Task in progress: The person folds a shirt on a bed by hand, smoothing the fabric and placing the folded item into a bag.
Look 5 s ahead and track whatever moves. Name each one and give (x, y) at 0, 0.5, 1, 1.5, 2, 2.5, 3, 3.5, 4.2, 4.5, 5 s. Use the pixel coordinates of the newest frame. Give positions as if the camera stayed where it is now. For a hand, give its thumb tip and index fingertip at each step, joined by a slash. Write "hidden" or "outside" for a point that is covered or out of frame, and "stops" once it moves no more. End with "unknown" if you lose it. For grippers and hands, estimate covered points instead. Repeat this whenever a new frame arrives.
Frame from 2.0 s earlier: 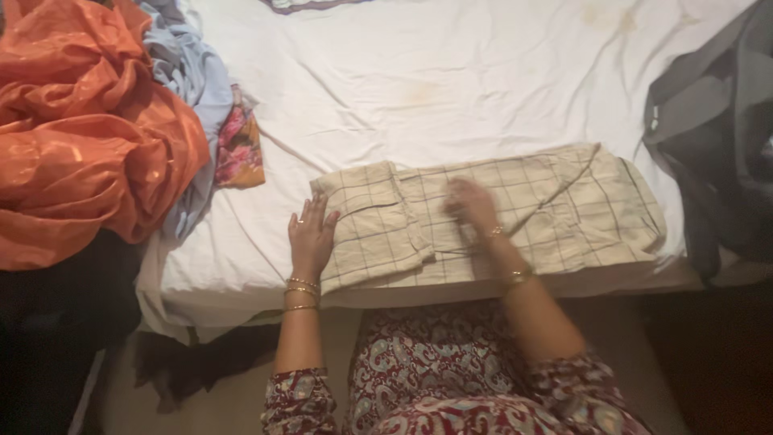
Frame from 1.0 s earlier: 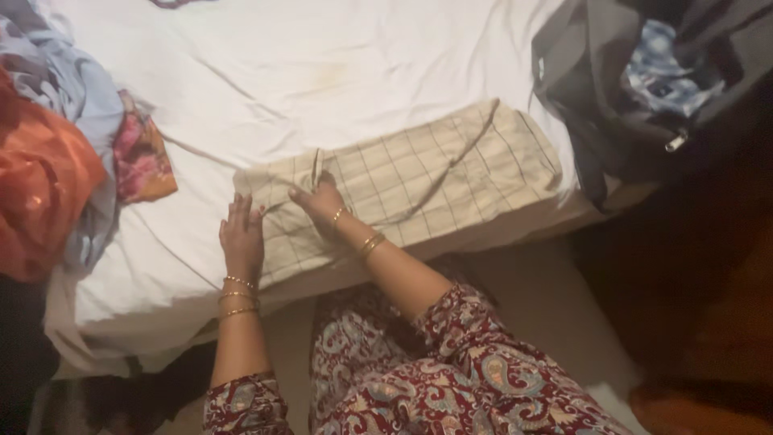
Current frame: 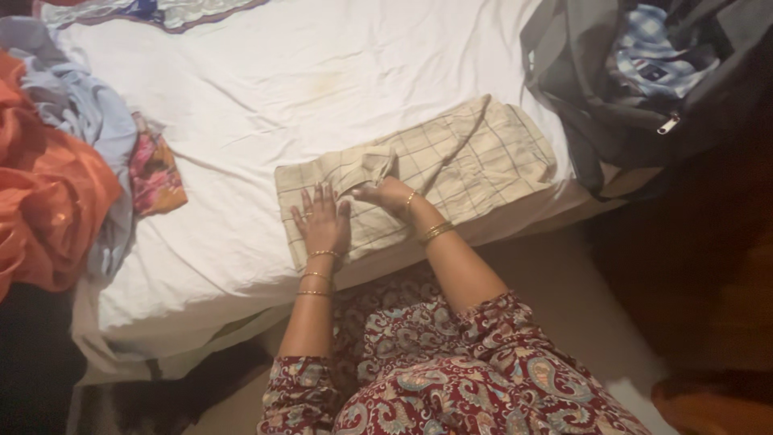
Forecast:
left hand: (346, 202)/(327, 184) (346, 208)/(329, 185) (353, 206)/(331, 185) (354, 206)/(329, 183) (355, 206)/(334, 185) (357, 204)/(337, 187) (328, 207)/(304, 185) (330, 213)/(306, 192) (331, 212)/(308, 192) (342, 200)/(317, 181) (382, 167)/(364, 155)
right hand: (354, 188)/(361, 187) (414, 161)/(415, 161) (414, 145)/(418, 139) (377, 136)/(379, 130) (370, 162)/(374, 140) (389, 179)/(410, 155) (261, 263)/(247, 233) (360, 181)/(362, 169) (344, 186)/(344, 163) (369, 174)/(357, 165) (397, 178)/(377, 180)

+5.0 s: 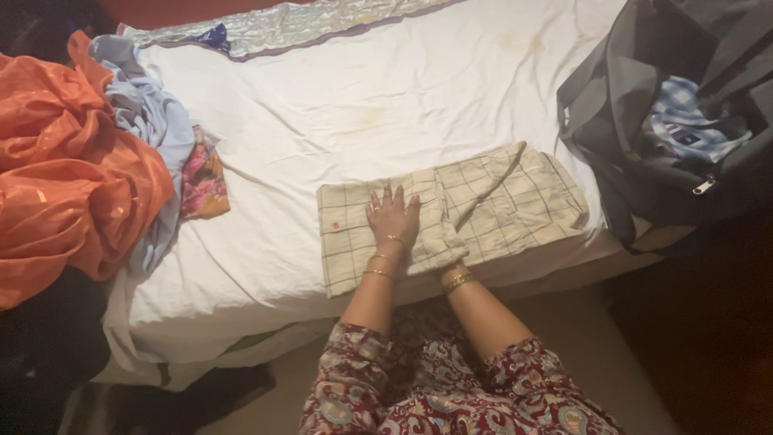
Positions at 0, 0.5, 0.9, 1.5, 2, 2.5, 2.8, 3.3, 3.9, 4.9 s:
left hand: (416, 200)/(399, 187) (342, 207)/(313, 197) (331, 225)/(322, 236) (335, 228)/(332, 231) (335, 229)/(328, 228) (327, 225)/(324, 230) (326, 227)/(324, 230) (328, 226)/(319, 229) (327, 227)/(324, 231) (318, 195)/(314, 197)
right hand: (430, 212)/(409, 212) (434, 209)/(411, 212) (430, 205)/(406, 209) (429, 203)/(404, 207) (499, 185)/(459, 181) (344, 234)/(349, 209) (338, 249)/(349, 213) (374, 226)/(394, 196) (391, 218)/(412, 192) (389, 221)/(414, 196)

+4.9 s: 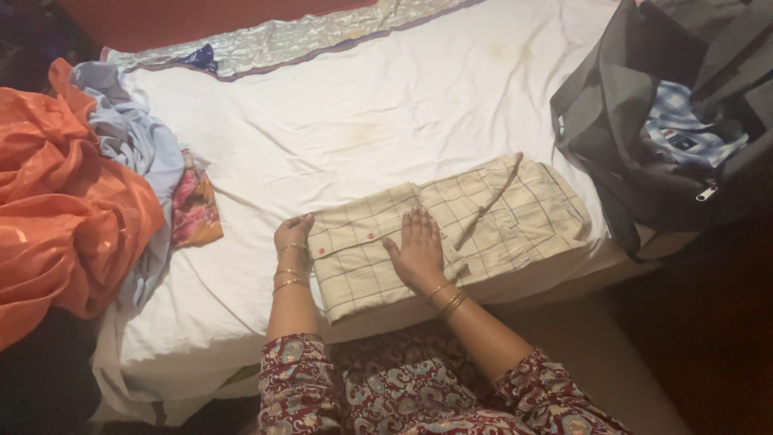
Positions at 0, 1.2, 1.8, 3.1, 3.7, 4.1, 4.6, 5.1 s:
left hand: (312, 214)/(308, 216) (330, 244)/(327, 257) (327, 248)/(328, 258) (330, 249)/(328, 257) (326, 247)/(325, 253) stops
right hand: (386, 239)/(409, 212) (400, 240)/(422, 211) (412, 219)/(428, 203) (427, 215)/(436, 228) (428, 223)/(438, 228) (428, 222)/(436, 231) (446, 207)/(442, 223) (424, 234)/(441, 235)

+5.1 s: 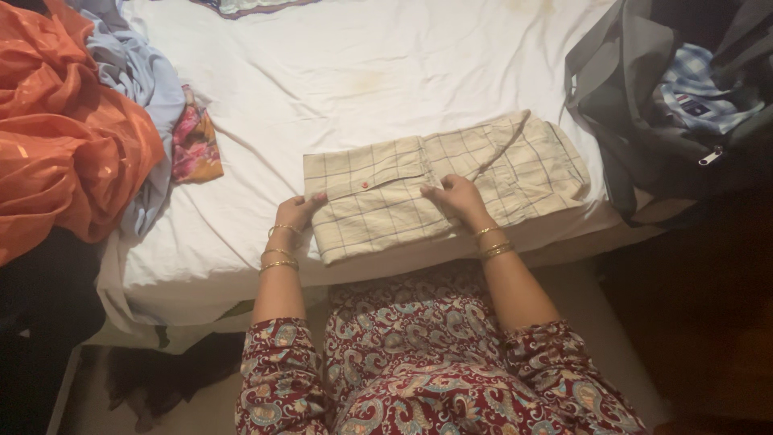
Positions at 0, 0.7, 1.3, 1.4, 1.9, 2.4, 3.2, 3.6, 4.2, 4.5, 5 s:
right hand: (424, 188)/(441, 191) (432, 185)/(442, 184) (393, 180)/(398, 172) (374, 200)/(383, 181) (391, 203)/(413, 174) (429, 163)/(433, 165) (416, 166)/(424, 168) (421, 165)/(425, 168) (421, 173)/(431, 166) stops

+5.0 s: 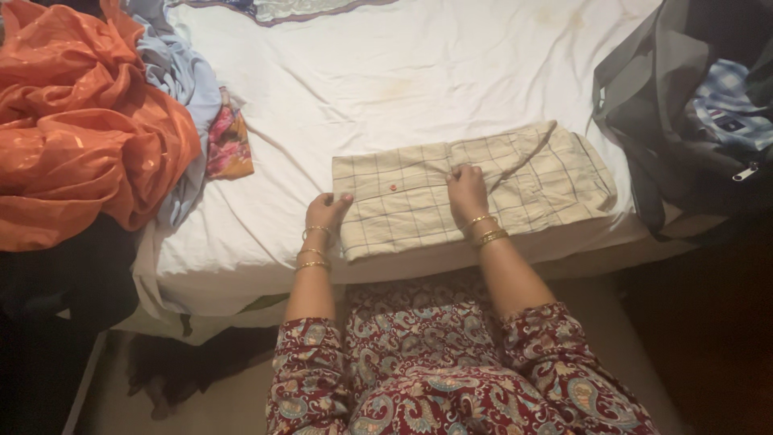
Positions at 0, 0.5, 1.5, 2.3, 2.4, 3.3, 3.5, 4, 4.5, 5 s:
left hand: (350, 195)/(336, 196) (350, 194)/(341, 197) (349, 198)/(345, 199) (351, 197)/(347, 200) (352, 199)/(347, 200) (350, 200)/(342, 197) (350, 200)/(342, 196) (348, 200)/(341, 196) (402, 204)/(386, 178) (453, 227)/(439, 193)
right hand: (448, 176)/(456, 174) (445, 180)/(458, 167) (442, 180)/(452, 175) (419, 187)/(425, 182) (422, 186)/(428, 182) (463, 175)/(471, 191) (447, 186)/(466, 196) (457, 199)/(464, 199) (477, 180)/(478, 172) (471, 170)/(471, 172)

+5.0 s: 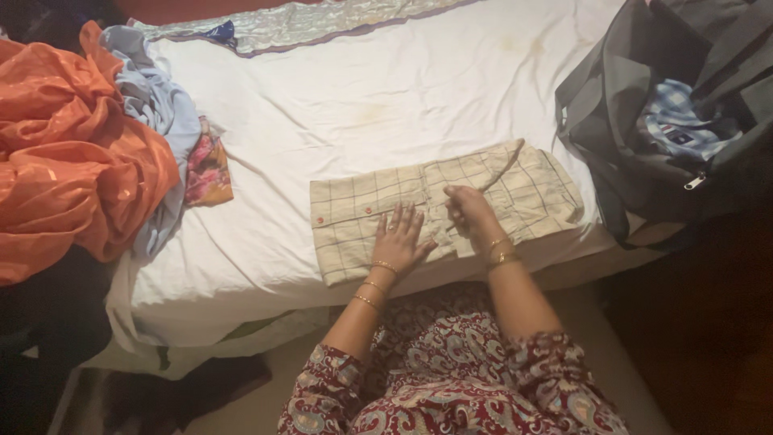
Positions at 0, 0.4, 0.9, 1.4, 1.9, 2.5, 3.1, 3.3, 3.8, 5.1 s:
beige checked shirt: (444, 211) (445, 210) (445, 210) (442, 212) (441, 211) (433, 216) (379, 231) (355, 239) (413, 202) (423, 212)
left hand: (435, 243)/(420, 210) (434, 241)/(420, 210) (436, 241)/(421, 210) (452, 256)/(444, 221) (405, 256)/(393, 228) (325, 239)/(309, 239) (265, 250)/(264, 245) (245, 250)/(248, 235) (438, 199)/(430, 164) (409, 258)/(391, 226)
right hand: (449, 188)/(449, 189) (416, 169)/(423, 178) (415, 167)/(418, 174) (418, 163)/(420, 171) (432, 161)/(433, 161) (396, 189)/(409, 171) (337, 223)/(354, 203) (316, 242)/(318, 223) (467, 160)/(423, 166) (459, 182)/(460, 182)

